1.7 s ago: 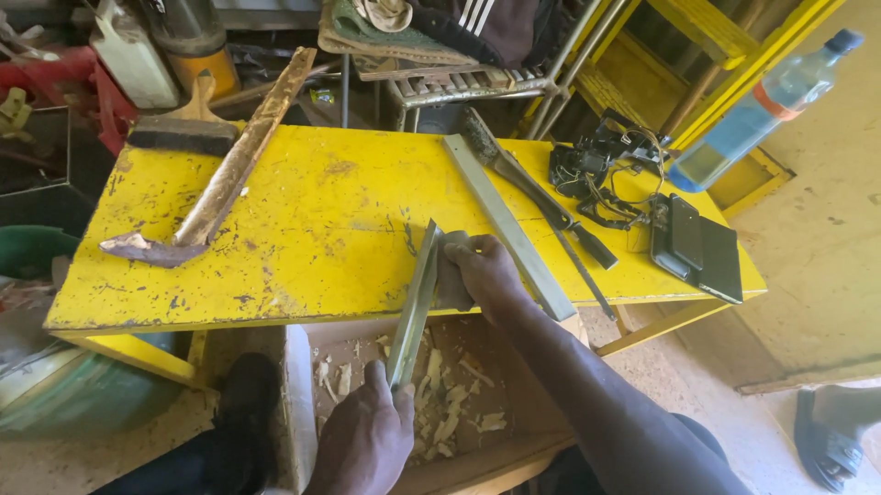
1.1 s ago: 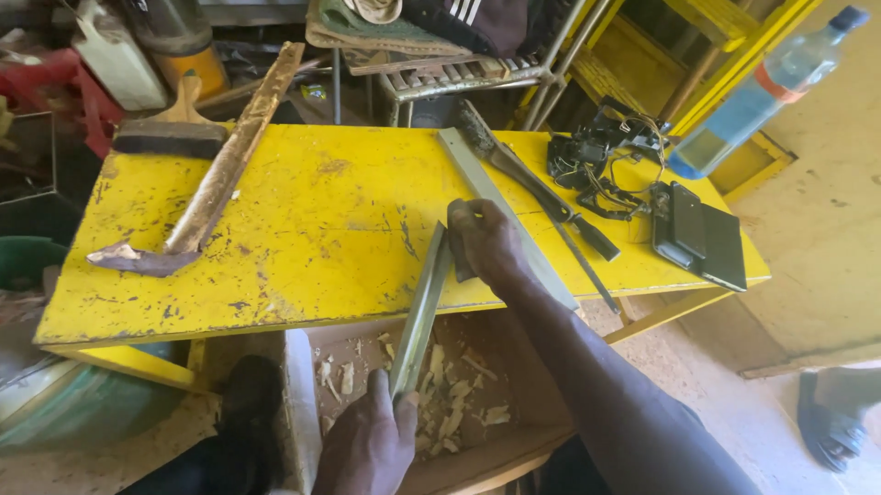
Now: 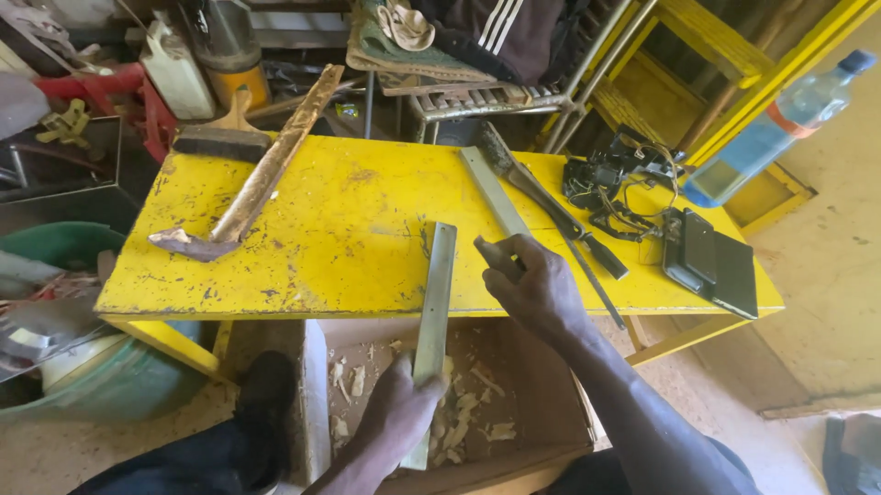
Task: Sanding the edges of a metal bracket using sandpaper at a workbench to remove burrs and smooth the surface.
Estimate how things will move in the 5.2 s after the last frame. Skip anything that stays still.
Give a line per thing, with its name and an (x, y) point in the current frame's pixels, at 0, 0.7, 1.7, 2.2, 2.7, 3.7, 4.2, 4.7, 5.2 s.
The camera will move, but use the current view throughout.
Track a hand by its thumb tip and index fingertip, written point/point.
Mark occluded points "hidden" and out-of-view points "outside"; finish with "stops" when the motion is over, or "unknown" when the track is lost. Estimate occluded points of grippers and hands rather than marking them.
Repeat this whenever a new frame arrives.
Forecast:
grey metal angle bracket: (431, 338) (433, 336) (434, 309) (427, 313) (424, 322) (429, 315) (425, 319) (424, 318) (421, 337)
piece of sandpaper: (497, 258) (491, 278) (460, 296) (452, 316) (466, 288) (476, 279) (501, 267) (450, 318) (502, 257)
left hand: (443, 378)/(439, 365) (438, 368)/(446, 367) (416, 380)/(424, 356) (402, 384)/(391, 364) (405, 383)/(394, 364) (398, 371)/(395, 340) (390, 375)/(391, 351) (389, 376)/(393, 372) (408, 360)/(421, 375)
right hand: (496, 275)/(503, 261) (491, 296)/(490, 283) (457, 297)/(460, 298) (458, 342)/(452, 333) (458, 306)/(471, 291) (472, 282)/(490, 272) (505, 286)/(492, 271) (454, 327)/(463, 325) (498, 271)/(491, 259)

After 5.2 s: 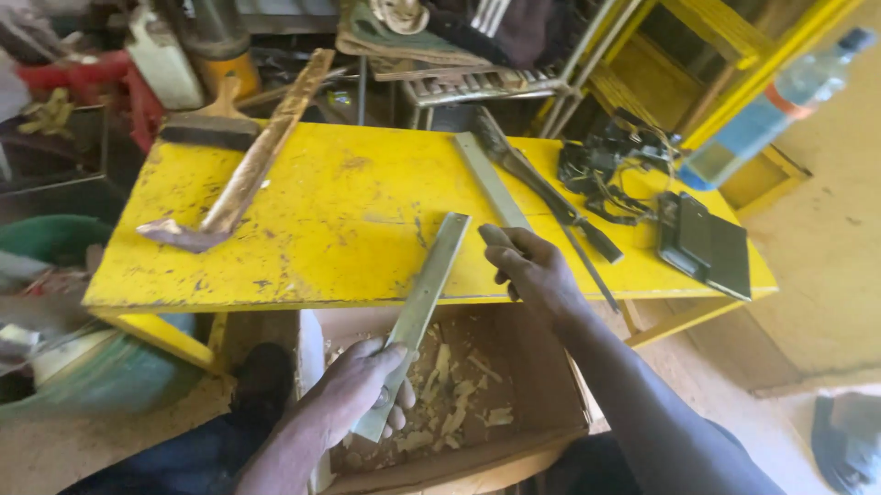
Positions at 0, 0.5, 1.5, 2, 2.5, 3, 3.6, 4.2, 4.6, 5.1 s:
grey metal angle bracket: (414, 322) (416, 305) (435, 359) (393, 297) (405, 299) (411, 310) (415, 309) (418, 307) (420, 297) (409, 294)
piece of sandpaper: (496, 239) (471, 262) (449, 332) (612, 220) (486, 249) (443, 330) (452, 319) (445, 286) (435, 307) (424, 311)
left hand: (402, 345)/(416, 359) (416, 334)/(453, 351) (407, 388)/(381, 367) (382, 331)/(365, 323) (403, 346)/(401, 334) (398, 326)/(392, 366) (402, 328)/(426, 348) (407, 329)/(426, 357) (416, 329)/(428, 368) (409, 325)/(422, 355)
right hand: (491, 253)/(484, 242) (469, 260)/(473, 285) (477, 345)/(438, 325) (652, 168)/(635, 188) (482, 252)/(476, 239) (427, 292)/(432, 284) (453, 280)/(448, 240) (482, 278)/(486, 278) (437, 304)/(450, 304) (415, 332)/(432, 303)

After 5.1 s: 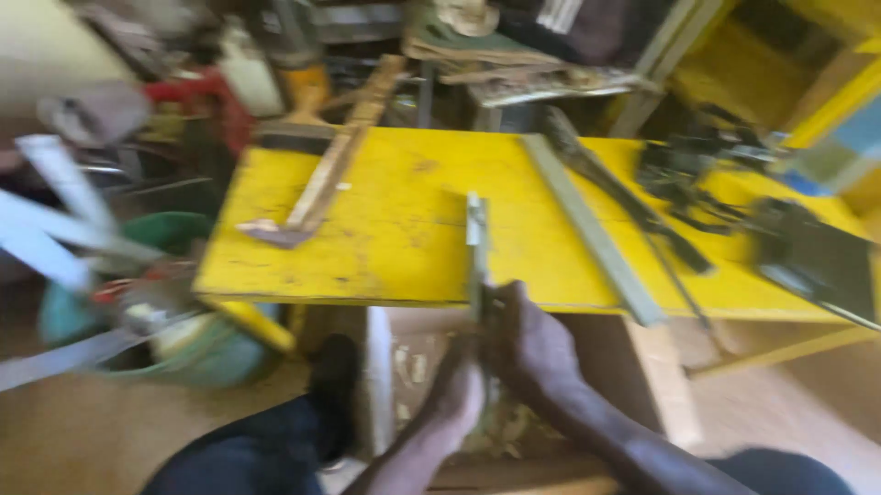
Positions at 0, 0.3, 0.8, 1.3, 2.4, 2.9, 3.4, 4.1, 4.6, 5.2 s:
grey metal angle bracket: (478, 296) (472, 294) (483, 303) (474, 293) (470, 305) (469, 307) (470, 303) (467, 304) (465, 316) (466, 315)
piece of sandpaper: (491, 313) (485, 315) (499, 327) (567, 262) (526, 267) (489, 332) (479, 354) (599, 248) (556, 259) (497, 347)
left hand: (477, 327)/(489, 358) (480, 326)/(495, 360) (482, 327)/(490, 376) (465, 306)/(463, 359) (455, 353)/(450, 324) (443, 327)/(443, 370) (438, 306)/(448, 348) (471, 348)/(451, 327) (430, 375)/(433, 335) (432, 374)/(433, 358)
right hand: (482, 334)/(499, 306) (487, 320)/(493, 304) (490, 321)/(512, 330) (581, 259)/(588, 251) (532, 271)/(537, 265) (502, 319)/(500, 323) (492, 338)/(494, 344) (589, 257)/(617, 249) (564, 260)/(556, 259) (492, 345)/(492, 331)

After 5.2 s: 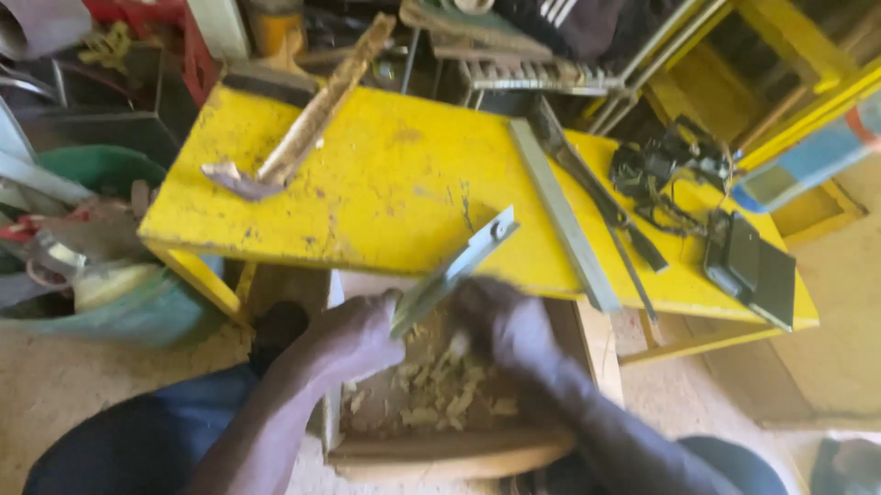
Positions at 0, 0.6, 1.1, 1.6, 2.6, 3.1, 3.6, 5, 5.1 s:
grey metal angle bracket: (434, 289) (433, 288) (434, 276) (442, 278) (461, 299) (458, 301) (462, 295) (491, 293) (486, 300)
piece of sandpaper: (461, 323) (409, 416) (395, 461) (444, 351) (445, 336) (502, 249) (418, 314) (504, 171) (499, 215)
left hand: (394, 345)/(396, 330) (413, 272)/(412, 322) (427, 286)/(398, 323) (432, 298)/(439, 333) (426, 344)/(432, 353) (433, 338)/(436, 358) (429, 335)/(436, 357) (477, 321)/(500, 350) (471, 327)/(494, 347)
right hand: (457, 320)/(458, 307) (406, 408)/(422, 427) (379, 477)/(375, 479) (441, 323)/(459, 340) (473, 357)/(473, 335) (492, 229)/(512, 253) (413, 316)/(444, 307) (506, 157)/(505, 163) (499, 183)/(506, 205)

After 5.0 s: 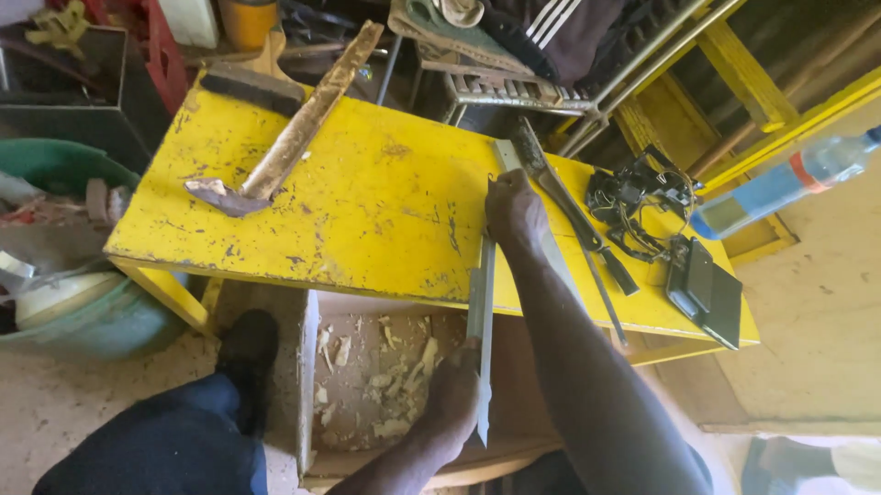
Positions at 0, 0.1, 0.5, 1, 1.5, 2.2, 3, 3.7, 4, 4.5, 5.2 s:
grey metal angle bracket: (482, 313) (477, 320) (480, 316) (483, 283) (474, 274) (464, 245) (442, 251) (456, 254) (451, 254) (452, 256) (447, 289)
piece of sandpaper: (496, 193) (491, 236) (526, 222) (471, 323) (521, 302) (503, 277) (503, 277) (503, 277) (503, 277) (497, 272) (528, 241)
black smartphone: (699, 275) (699, 275) (699, 275) (699, 275) (699, 275) (712, 267) (684, 260) (683, 259) (687, 268) stops
left hand: (468, 341)/(490, 370) (462, 347)/(484, 367) (461, 335)/(475, 372) (469, 322)/(470, 353) (460, 299)/(466, 337) (451, 260)/(463, 305) (431, 266)/(441, 307) (441, 267)/(460, 312) (438, 263)/(454, 314) (448, 269)/(439, 304) (443, 295)/(475, 330)
right hand: (500, 180)/(497, 185) (493, 206)/(497, 226) (526, 195)/(522, 192) (467, 309)/(481, 313) (533, 271)/(537, 269) (716, 275)/(717, 269) (657, 257)/(700, 271) (657, 261)/(701, 267) (666, 237)/(691, 233) (488, 311)/(498, 291) (551, 270)/(548, 267)

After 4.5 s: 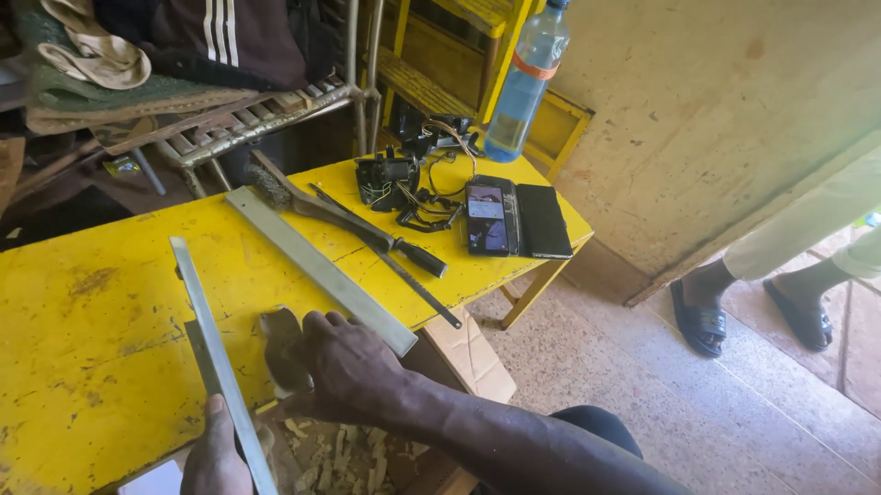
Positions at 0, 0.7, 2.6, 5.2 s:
grey metal angle bracket: (220, 368) (235, 407) (190, 425) (193, 380)
piece of sandpaper: (284, 351) (259, 321) (224, 344) (203, 319)
left hand: (206, 395)/(246, 421) (225, 422)/(302, 421) outside outside
right hand: (272, 416)/(296, 370) (293, 343)/(292, 339) (245, 373)/(231, 381) (236, 451)/(198, 452)

